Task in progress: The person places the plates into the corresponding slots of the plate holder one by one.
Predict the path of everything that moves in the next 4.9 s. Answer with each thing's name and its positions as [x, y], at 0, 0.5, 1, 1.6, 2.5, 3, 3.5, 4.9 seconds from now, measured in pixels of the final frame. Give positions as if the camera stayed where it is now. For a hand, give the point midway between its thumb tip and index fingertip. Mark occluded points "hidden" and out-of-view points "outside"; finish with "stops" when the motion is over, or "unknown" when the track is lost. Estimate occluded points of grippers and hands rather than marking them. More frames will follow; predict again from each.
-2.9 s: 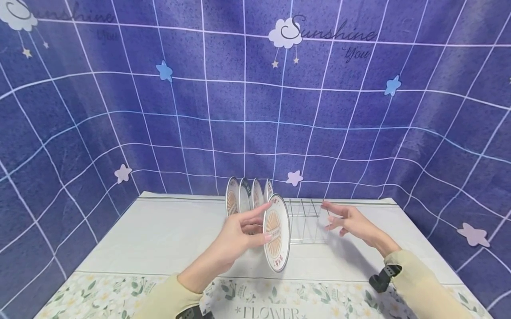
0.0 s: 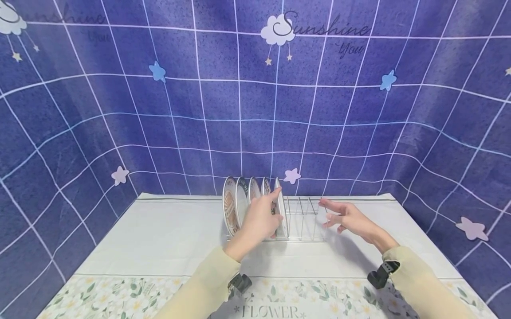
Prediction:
white plate with orange sunburst pattern: [280, 209] [280, 208] [279, 208] [279, 208] [278, 209] [279, 210] [279, 211] [274, 219]
metal wire plate rack: [290, 222] [290, 222] [290, 222] [290, 222] [282, 224] [282, 226] [282, 228] [280, 240]
left hand: [276, 201] [274, 202] [262, 218] [216, 239] [220, 237] [218, 236] [216, 235] [207, 216]
right hand: [317, 208] [317, 208] [317, 207] [319, 215] [321, 226] [320, 212] [315, 209] [319, 233]

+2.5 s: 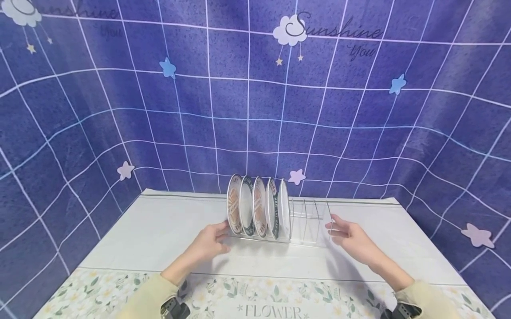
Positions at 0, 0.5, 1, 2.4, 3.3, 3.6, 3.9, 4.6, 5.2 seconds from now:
white plate with orange sunburst pattern: [284, 209] [284, 210] [285, 211] [280, 219] [280, 218] [280, 219] [279, 221] [274, 226] [270, 228]
metal wire plate rack: [289, 224] [289, 226] [289, 228] [286, 240] [286, 241] [286, 242] [285, 247] [277, 257] [270, 258]
left hand: [225, 235] [223, 235] [221, 233] [213, 214] [283, 243] [283, 244] [281, 248] [265, 253] [256, 252]
right hand: [326, 227] [326, 213] [320, 211] [324, 234] [311, 228] [309, 229] [309, 240] [293, 259] [283, 261]

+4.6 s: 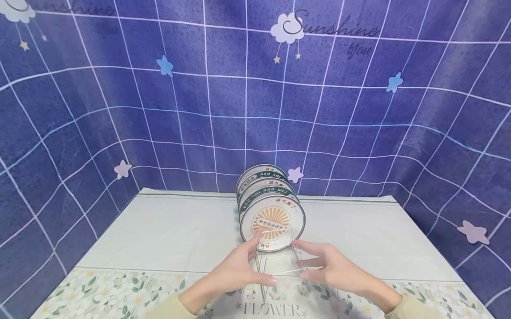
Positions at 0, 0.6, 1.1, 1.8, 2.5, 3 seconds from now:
left hand: [263, 251] [254, 250] [251, 251] stops
right hand: [291, 257] [281, 259] [279, 260] [278, 261] [282, 257] [279, 262]

